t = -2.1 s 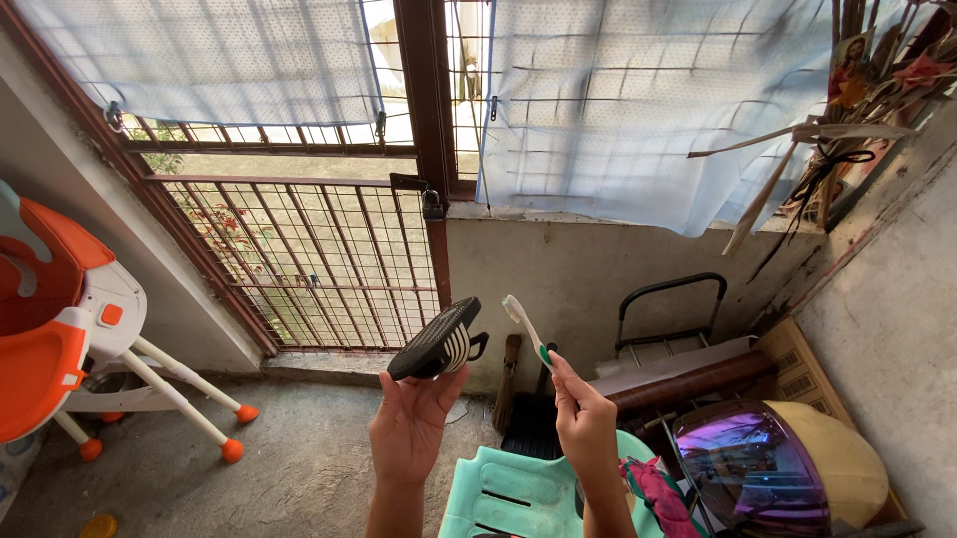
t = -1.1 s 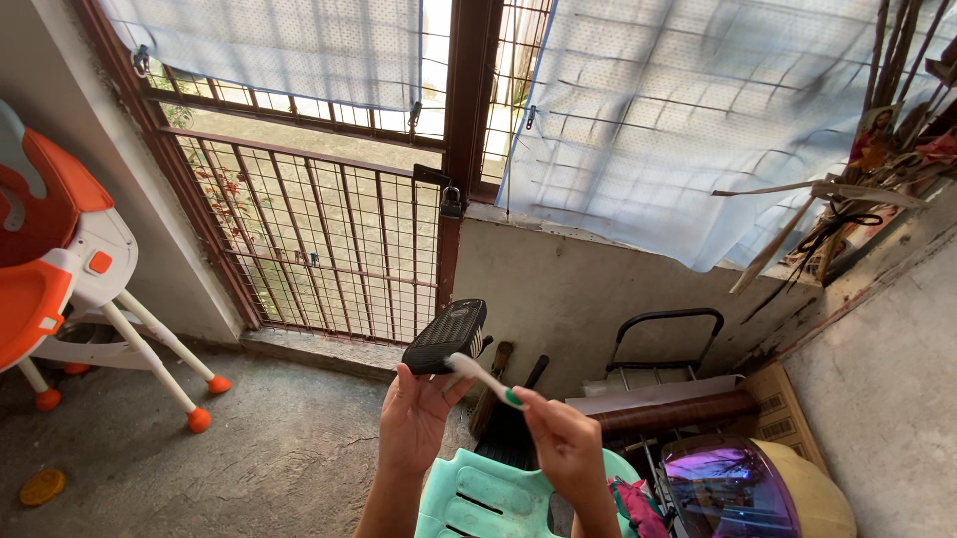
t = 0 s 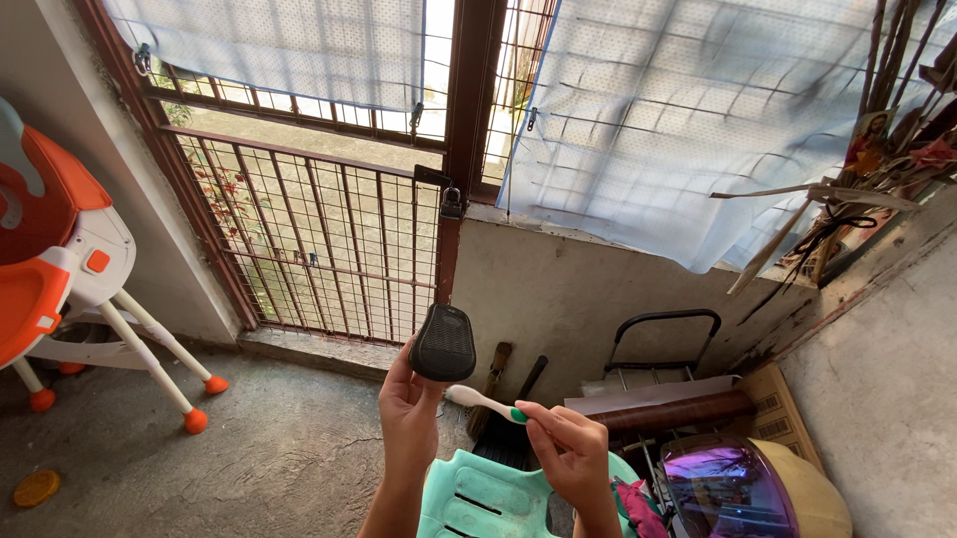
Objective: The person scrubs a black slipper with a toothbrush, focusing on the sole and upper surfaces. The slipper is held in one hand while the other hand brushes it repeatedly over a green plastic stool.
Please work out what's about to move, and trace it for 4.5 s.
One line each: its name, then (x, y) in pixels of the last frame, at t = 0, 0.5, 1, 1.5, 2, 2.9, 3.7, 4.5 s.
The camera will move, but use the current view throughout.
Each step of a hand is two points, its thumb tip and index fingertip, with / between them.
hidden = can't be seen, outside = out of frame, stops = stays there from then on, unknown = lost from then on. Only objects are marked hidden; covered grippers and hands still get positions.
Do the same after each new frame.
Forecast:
black slipper with white stripes: (444, 344) (464, 349) (475, 353) (478, 353) (488, 360) (484, 373) (482, 370) (463, 352)
white and green toothbrush: (507, 411) (526, 380) (524, 381) (528, 402) (520, 410) (534, 376) (530, 371) (511, 402)
left hand: (439, 370)/(428, 335) (460, 377)/(443, 336) (470, 381)/(453, 335) (468, 379)/(450, 335) (477, 383)/(464, 336) (462, 379)/(467, 342) (458, 377)/(460, 340) (434, 369)/(439, 333)
right hand: (527, 418)/(522, 398) (545, 398)/(545, 378) (542, 401)/(542, 380) (544, 413)/(542, 393) (539, 422)/(536, 398) (548, 396)/(549, 375) (543, 393)/(546, 371) (529, 418)/(528, 393)

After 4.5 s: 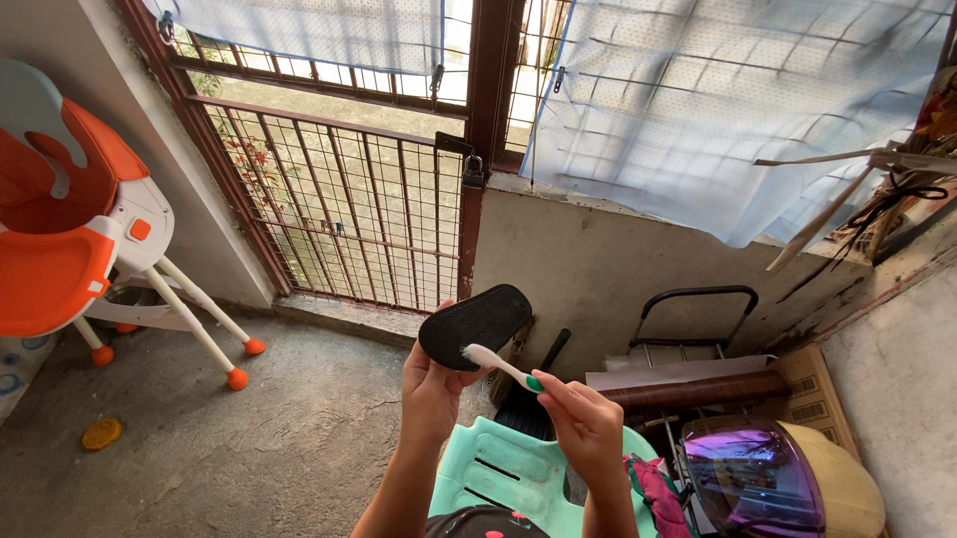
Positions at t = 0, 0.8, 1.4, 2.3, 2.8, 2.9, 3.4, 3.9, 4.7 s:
black slipper with white stripes: (476, 326) (487, 327) (488, 331) (540, 340) (523, 342) (518, 340) (519, 350) (522, 350) (503, 347)
white and green toothbrush: (523, 378) (593, 340) (580, 351) (632, 374) (587, 350) (575, 346) (558, 356) (577, 340) (554, 365)
left hand: (446, 342)/(451, 306) (457, 344)/(462, 306) (455, 343)/(463, 310) (531, 383)/(482, 318) (502, 370)/(531, 347) (499, 361)/(524, 339) (486, 347)/(528, 345) (481, 347)/(514, 312) (456, 339)/(499, 305)
right hand: (541, 395)/(541, 370) (602, 366)/(610, 346) (588, 373)/(597, 352) (561, 387)/(567, 368) (545, 394)/(543, 379) (560, 386)/(562, 365) (573, 376)/(578, 359) (590, 368)/(596, 350) (570, 386)/(574, 365)

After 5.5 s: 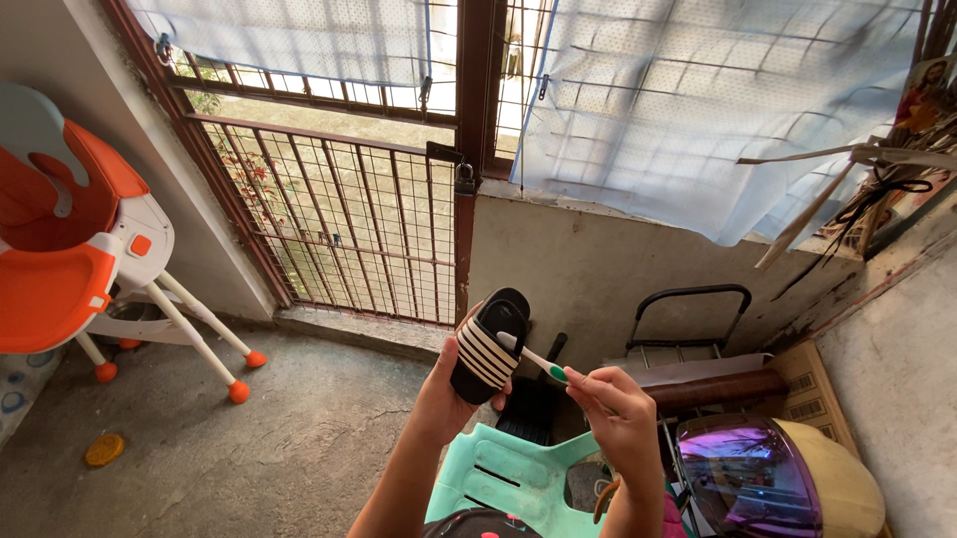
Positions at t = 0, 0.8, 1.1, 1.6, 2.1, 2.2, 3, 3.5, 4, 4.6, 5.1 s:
white and green toothbrush: (549, 366) (547, 345) (566, 332) (575, 336) (579, 337) (570, 351) (581, 344) (532, 372) (560, 341) (591, 337) (536, 359)
left hand: (446, 337)/(486, 308) (438, 332)/(482, 308) (442, 334)/(489, 312) (440, 333)/(495, 323) (442, 337)/(489, 316) (444, 336)/(495, 324) (446, 337)/(506, 346) (446, 335)/(504, 343) (456, 337)/(502, 319) stops
right hand: (567, 388)/(568, 366) (566, 368)/(568, 349) (578, 359)/(583, 340) (583, 362)/(591, 343) (586, 364)/(594, 345) (579, 376)/(585, 355) (591, 368)/(598, 349) (548, 391)/(550, 370) (572, 366)/(576, 347) (598, 361)/(607, 346) (551, 380)/(554, 361)

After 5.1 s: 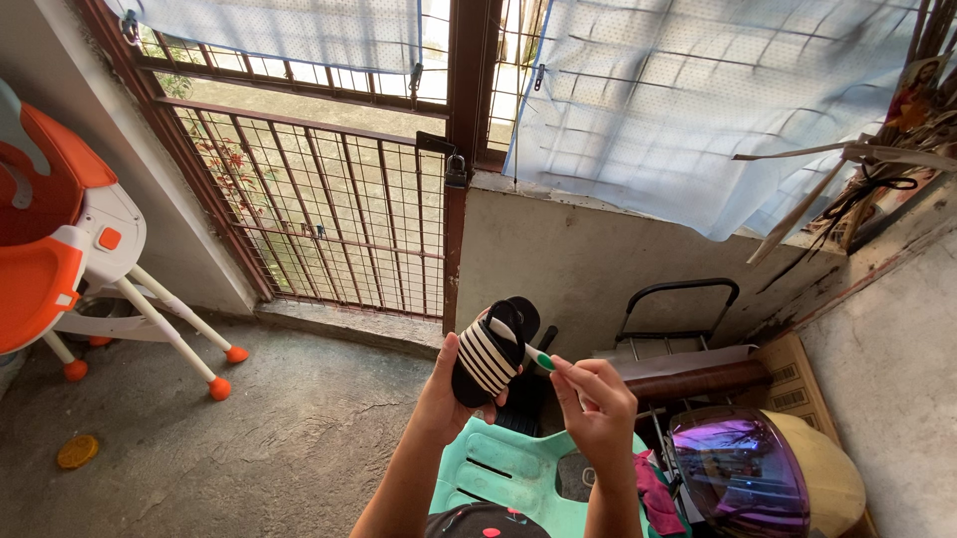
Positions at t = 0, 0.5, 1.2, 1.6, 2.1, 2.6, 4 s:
white and green toothbrush: (537, 356) (532, 369) (571, 361) (597, 341) (541, 378) (573, 360) (590, 329)
left hand: (447, 333)/(498, 316) (446, 329)/(505, 343) (444, 331)/(505, 334) (443, 329)/(505, 335) (447, 332)/(502, 326) (444, 335)/(503, 335) (454, 338)/(495, 312)
right hand: (552, 376)/(556, 357) (549, 387)/(547, 368) (581, 383)/(588, 366) (611, 369)/(615, 351) (559, 398)/(560, 378) (586, 386)/(588, 365) (598, 354)/(603, 336)

